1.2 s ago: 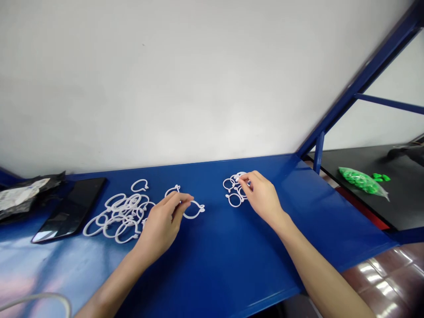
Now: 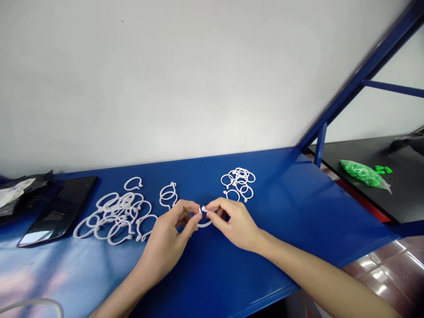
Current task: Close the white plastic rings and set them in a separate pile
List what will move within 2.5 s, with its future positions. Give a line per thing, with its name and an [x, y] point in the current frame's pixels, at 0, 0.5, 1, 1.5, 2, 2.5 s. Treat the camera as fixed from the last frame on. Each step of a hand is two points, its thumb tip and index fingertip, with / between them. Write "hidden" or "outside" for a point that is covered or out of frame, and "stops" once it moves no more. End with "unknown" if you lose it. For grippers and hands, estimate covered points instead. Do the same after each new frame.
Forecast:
white plastic ring: [203, 217] [203, 221] [208, 211] [226, 186] stops
pair of white plastic rings: [168, 196] [168, 196] [168, 196] [172, 195] [202, 225] [202, 224]
left hand: [200, 213]/[199, 211] [202, 217]/[204, 225] [192, 211]/[198, 206] [183, 204]/[184, 202] [200, 215]/[200, 212] [201, 214]/[202, 216]
right hand: [208, 213]/[204, 212] [207, 219]/[204, 224] [207, 214]/[207, 213] [216, 201]/[215, 193] [203, 219]/[203, 222] [205, 215]/[206, 220]

